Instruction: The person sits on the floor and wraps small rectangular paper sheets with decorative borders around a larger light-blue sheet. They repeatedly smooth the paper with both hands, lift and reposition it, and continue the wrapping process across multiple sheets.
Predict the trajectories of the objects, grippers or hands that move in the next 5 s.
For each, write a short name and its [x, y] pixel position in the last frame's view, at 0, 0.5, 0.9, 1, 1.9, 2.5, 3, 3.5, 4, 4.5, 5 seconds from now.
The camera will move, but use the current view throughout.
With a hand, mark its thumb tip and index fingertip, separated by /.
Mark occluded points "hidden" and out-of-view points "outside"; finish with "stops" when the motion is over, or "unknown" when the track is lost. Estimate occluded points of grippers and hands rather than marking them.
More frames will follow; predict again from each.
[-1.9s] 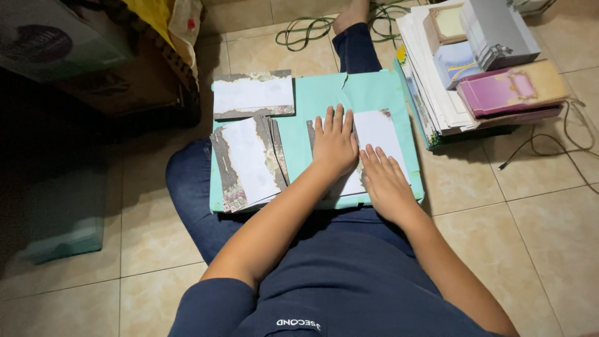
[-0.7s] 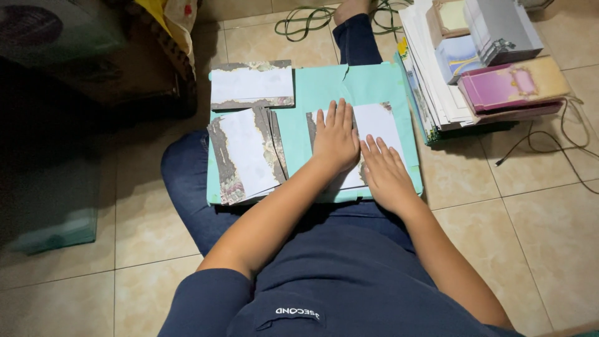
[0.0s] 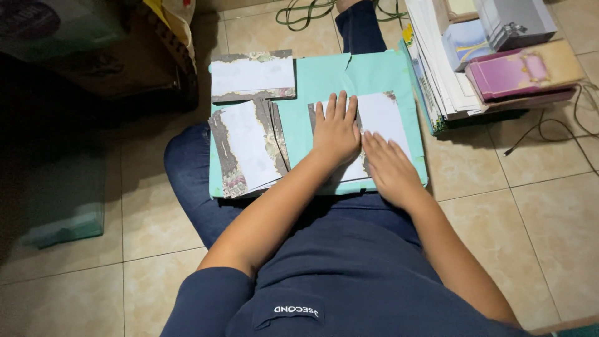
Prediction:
folded floral-bordered card: [337, 141] [336, 144] [338, 141] [337, 140] [292, 138] [246, 150] [257, 148] [253, 149] [257, 145] stops
left hand: [355, 124]/[353, 98] [359, 159]/[355, 129] [360, 160]/[358, 129] [361, 160]/[359, 129] [320, 173]/[331, 155] [252, 165]/[239, 147] [253, 154]/[227, 137] [254, 152]/[235, 137] [357, 147]/[342, 118] [345, 134]/[338, 114] [329, 133]/[329, 118]
right hand: [369, 164]/[362, 138] [356, 120]/[353, 98] [367, 148]/[363, 125] [364, 136]/[360, 113] [368, 107]/[360, 90] [362, 124]/[346, 114] unknown

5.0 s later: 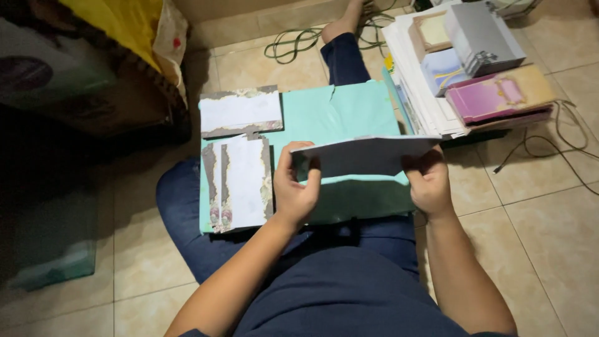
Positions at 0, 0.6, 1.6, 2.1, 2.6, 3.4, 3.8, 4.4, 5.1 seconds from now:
stack of unfolded floral-bordered sheets: [365, 155] [360, 155] [361, 161] [359, 166] [350, 159] [360, 172] [346, 174] stops
left hand: [314, 165]/[312, 151] [317, 165]/[315, 160] [331, 162]/[292, 129] [338, 165]/[335, 169] [328, 163]/[320, 169] [354, 176]/[348, 149] [347, 173]/[342, 145] [354, 172]/[347, 143] [353, 182]/[347, 153]
right hand: [403, 160]/[405, 142] [397, 172]/[391, 163] [395, 158]/[395, 147] [409, 158]/[400, 149] [399, 155]/[393, 150] [394, 171]/[392, 166] [378, 176]/[386, 166] [369, 176]/[390, 156] [368, 182]/[388, 162]

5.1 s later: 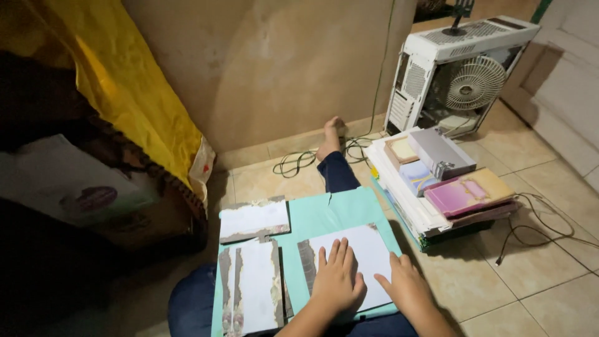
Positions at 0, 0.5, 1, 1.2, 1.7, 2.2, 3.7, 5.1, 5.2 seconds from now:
folded floral-bordered card: hidden [354, 266] [337, 259] [331, 264] stops
left hand: [361, 272]/[351, 244] [364, 275]/[355, 249] [326, 246]/[327, 232] [342, 257]/[332, 229] [347, 257]/[342, 234] [343, 251]/[337, 229] [347, 258]/[343, 236] [342, 250]/[334, 229] [343, 249]/[334, 228]
right hand: [376, 274]/[392, 253] [381, 267]/[387, 248] [353, 271]/[348, 251] [359, 271]/[347, 251] [356, 260]/[347, 239] [359, 269]/[351, 247] [353, 260]/[347, 239] [353, 249]/[339, 231] [358, 261]/[344, 241]

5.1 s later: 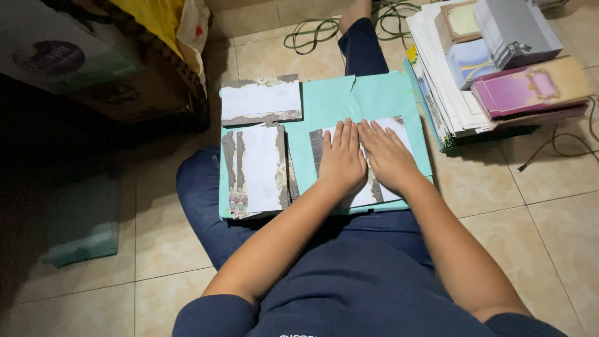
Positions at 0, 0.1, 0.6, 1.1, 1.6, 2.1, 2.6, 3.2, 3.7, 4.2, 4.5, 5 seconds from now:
folded floral-bordered card: [344, 168] [346, 169] [347, 168] [347, 167] [346, 165] [342, 177] [296, 154] [258, 168] stops
folded floral-bordered card: hidden hidden hidden hidden hidden hidden [367, 163] [367, 163] [363, 161] [364, 167] [349, 164] [346, 165]
left hand: [361, 153]/[355, 128] [362, 151]/[354, 126] [362, 151]/[355, 126] [361, 150]/[354, 125] [361, 149]/[353, 124] [369, 223]/[372, 172] [302, 191]/[321, 170] [345, 184]/[352, 157] [372, 179]/[371, 149] [370, 157]/[370, 144] [350, 149]/[338, 123] [363, 154]/[366, 128]
right hand: [373, 153]/[360, 130] [376, 166]/[364, 143] [372, 148]/[366, 126] [379, 176]/[372, 153] [378, 174]/[371, 151] [390, 161]/[378, 164] [386, 159]/[381, 158] [384, 162]/[381, 160] [382, 175]/[409, 154] [389, 178]/[380, 157] [375, 182]/[370, 167] [383, 188]/[369, 168]

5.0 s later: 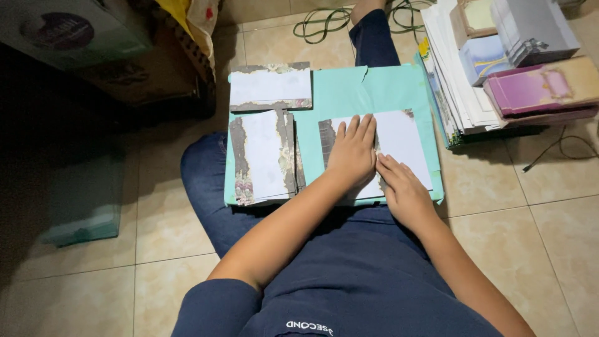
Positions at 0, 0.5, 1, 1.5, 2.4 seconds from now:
right hand: [390, 183]/[377, 163] [387, 171]/[378, 145] [381, 145]/[373, 122] [379, 146]/[374, 123] [385, 181]/[379, 156]

